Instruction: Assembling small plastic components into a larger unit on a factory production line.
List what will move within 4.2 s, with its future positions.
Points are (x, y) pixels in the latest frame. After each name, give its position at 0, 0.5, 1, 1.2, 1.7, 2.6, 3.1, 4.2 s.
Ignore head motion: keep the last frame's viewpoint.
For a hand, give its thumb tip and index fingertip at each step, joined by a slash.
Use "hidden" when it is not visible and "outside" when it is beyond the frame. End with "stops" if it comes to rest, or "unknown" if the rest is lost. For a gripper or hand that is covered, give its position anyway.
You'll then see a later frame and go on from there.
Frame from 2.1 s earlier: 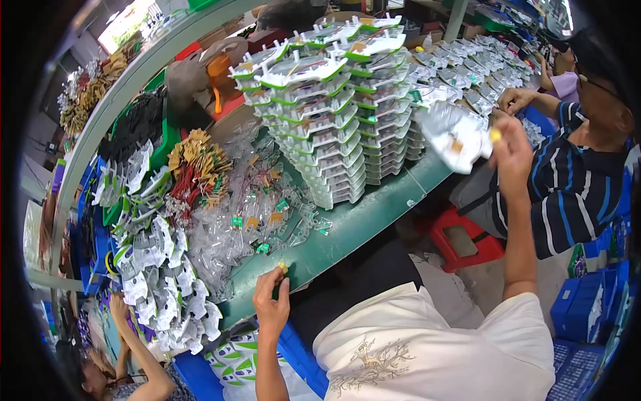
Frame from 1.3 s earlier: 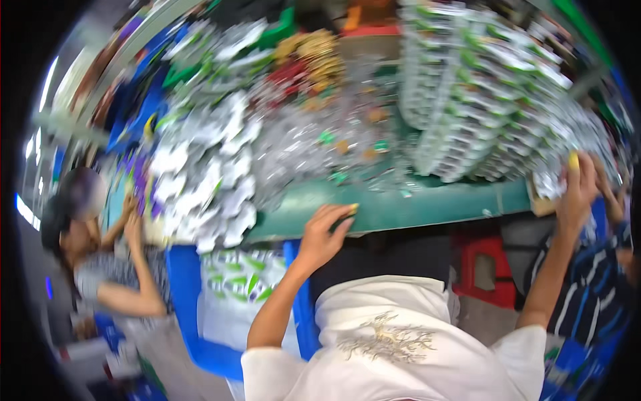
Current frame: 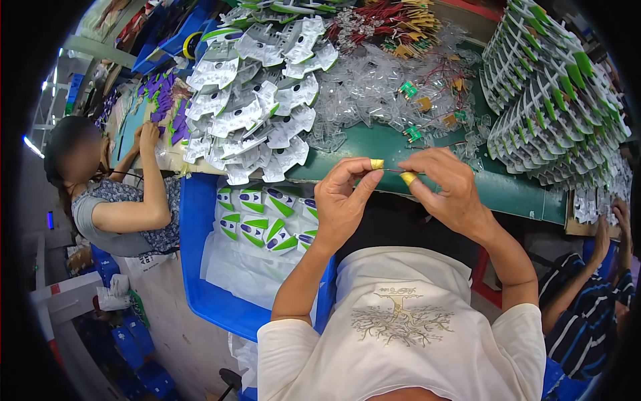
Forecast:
white and green plastic housing: (243, 148) (243, 148) (243, 148) (243, 147) (324, 155) (386, 181) (394, 191) (401, 199)
small circuit board with wired LED: (394, 171) (399, 178) (419, 159) (401, 169) (422, 165) (396, 184) (401, 182) (402, 186)
clear plastic lens piece: hidden hidden hidden hidden hidden hidden (374, 129) (397, 170)
left hand: (378, 175)/(376, 163) (397, 185)/(396, 172) (258, 163)/(241, 148) (243, 158)/(234, 147) (345, 183)/(346, 175) (393, 206)/(385, 188) (364, 144)/(373, 129) (385, 194)/(393, 181)
right hand: (413, 178)/(410, 168) (412, 188)/(405, 180) (424, 162)/(421, 159) (409, 177)/(407, 172) (429, 173)/(428, 169) (403, 192)/(404, 187) (418, 196)/(413, 189) (415, 187)/(413, 182)

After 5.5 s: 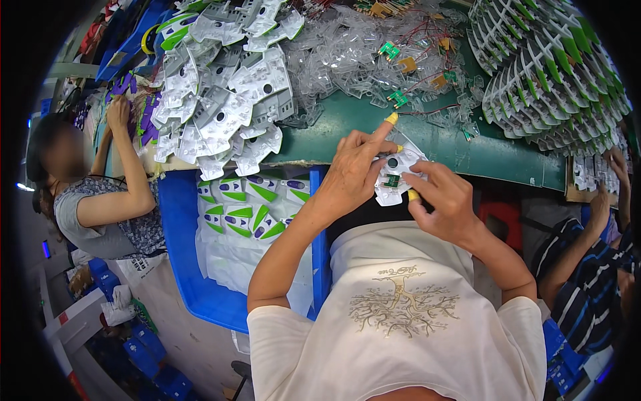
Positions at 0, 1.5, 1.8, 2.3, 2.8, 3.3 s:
white and green plastic housing: (399, 168) (606, 123) hidden hidden hidden hidden
small circuit board with wired LED: hidden hidden hidden (418, 91) (448, 157) (435, 161)
left hand: (380, 163)/(391, 118) (382, 156)/(388, 140) (395, 154)/(401, 139) (393, 157)/(400, 145) (405, 149)/(405, 122) (422, 163)/(422, 149)
right hand: (418, 194)/(410, 178) (624, 142)/(623, 136) (560, 168)/(566, 157) (435, 87)/(434, 84) (497, 126)/(481, 166) (449, 168)/(449, 161)

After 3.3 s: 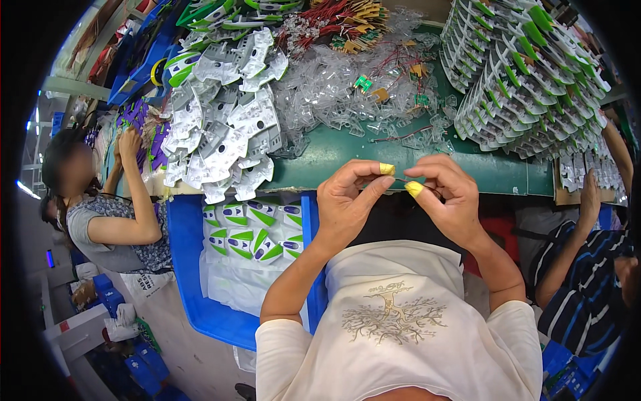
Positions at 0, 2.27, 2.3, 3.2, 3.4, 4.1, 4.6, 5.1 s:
white and green plastic housing: (256, 118) (374, 190) (373, 189) (379, 195) stops
small circuit board with wired LED: (401, 179) hidden hidden hidden hidden hidden hidden (376, 206)
left hand: (389, 183)/(388, 170) (364, 219)/(380, 207) (362, 218)/(378, 208) (357, 193)/(368, 179) (364, 195)/(374, 180) (371, 198)/(374, 183) (372, 192)/(388, 159) (372, 192)/(384, 155)
right hand: (416, 185)/(414, 178) (392, 195)/(389, 188) (393, 196)/(389, 189) (402, 193)/(388, 184) (399, 193)/(389, 183) (399, 190)/(399, 179) (413, 197)/(402, 185) (404, 218)/(396, 205)

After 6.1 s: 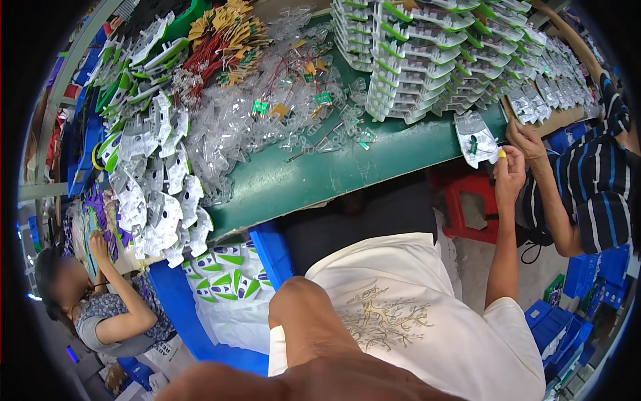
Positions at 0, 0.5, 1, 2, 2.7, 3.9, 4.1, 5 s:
white and green plastic housing: (160, 117) (160, 117) (160, 117) (160, 117) (160, 117) (301, 200) (304, 197) (304, 215)
small circuit board with wired LED: (316, 143) (316, 143) (297, 156) (303, 179) (299, 134) hidden hidden hidden
right hand: (499, 155)/(502, 147) (371, 177)/(365, 160) (308, 156)/(301, 151) (315, 181)/(310, 174) (269, 100)/(266, 103) (238, 52)/(233, 54) (260, 99)/(259, 93) (328, 203)/(310, 196)

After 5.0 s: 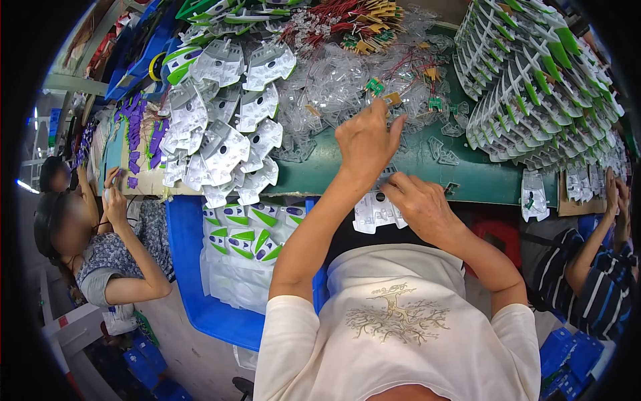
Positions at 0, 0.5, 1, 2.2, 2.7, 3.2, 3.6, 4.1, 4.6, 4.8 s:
white and green plastic housing: (381, 204) (391, 202) (392, 203) (393, 204) (394, 203) (395, 205) (447, 209) (530, 196) (540, 198) (540, 198)
small circuit board with wired LED: hidden hidden hidden hidden (412, 237) (385, 217) (447, 224) (530, 206) (541, 208) hidden
clear plastic lens piece: hidden (370, 169) (386, 176) (390, 175) (389, 175) (389, 174) (436, 183) (528, 177) hidden hidden
left hand: (400, 122)/(381, 116) (364, 192)/(365, 178) (368, 205)/(383, 191) (381, 200)/(380, 166) (378, 201)/(401, 169) (378, 197)/(396, 163) (419, 250)/(436, 227) outside outside outside
right hand: (403, 201)/(390, 188) (411, 200)/(399, 192) (409, 200)/(399, 190) (409, 210)/(410, 193) (427, 220)/(414, 209) (428, 217)/(426, 208) (481, 224)/(486, 214) (548, 218)/(551, 212) (460, 189)/(466, 179) (414, 107)/(415, 98)

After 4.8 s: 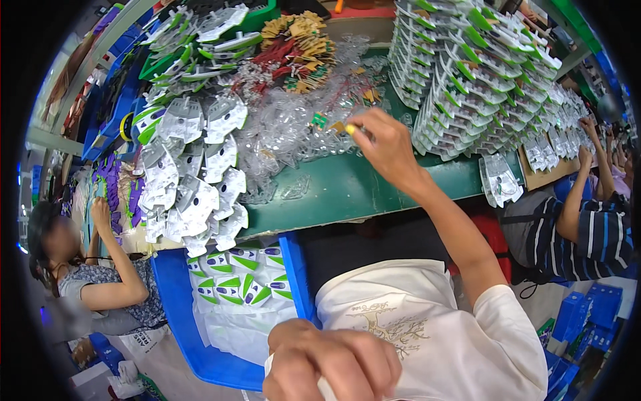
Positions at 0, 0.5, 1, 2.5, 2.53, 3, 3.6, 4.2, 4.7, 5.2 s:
white and green plastic housing: (225, 117) (225, 117) (225, 117) (225, 117) (223, 115) (240, 146) (339, 209) (348, 215) stops
small circuit board with wired LED: hidden (344, 97) (350, 159) (373, 167) (371, 168) (370, 160) hidden hidden hidden hidden
clear plastic lens piece: (294, 188) (294, 188) (294, 188) (294, 188) (294, 188) (294, 188) (294, 188) (294, 188) (336, 192) (341, 192)
left hand: outside (288, 287)/(310, 281) (320, 191)/(315, 172) (259, 137)/(249, 119) (244, 134)/(235, 115) (260, 171)/(262, 157) (346, 235)/(339, 220) (297, 204)/(296, 197) (328, 221)/(329, 207) (343, 219)/(343, 205)
right hand: (356, 132)/(355, 123) (353, 81)/(348, 83) (377, 159)/(369, 154) (357, 153)/(352, 146) (359, 153)/(355, 146) (376, 161)/(373, 155) (358, 210)/(354, 205) (369, 210)/(355, 202) (370, 206)/(355, 202) (364, 203)/(364, 195)

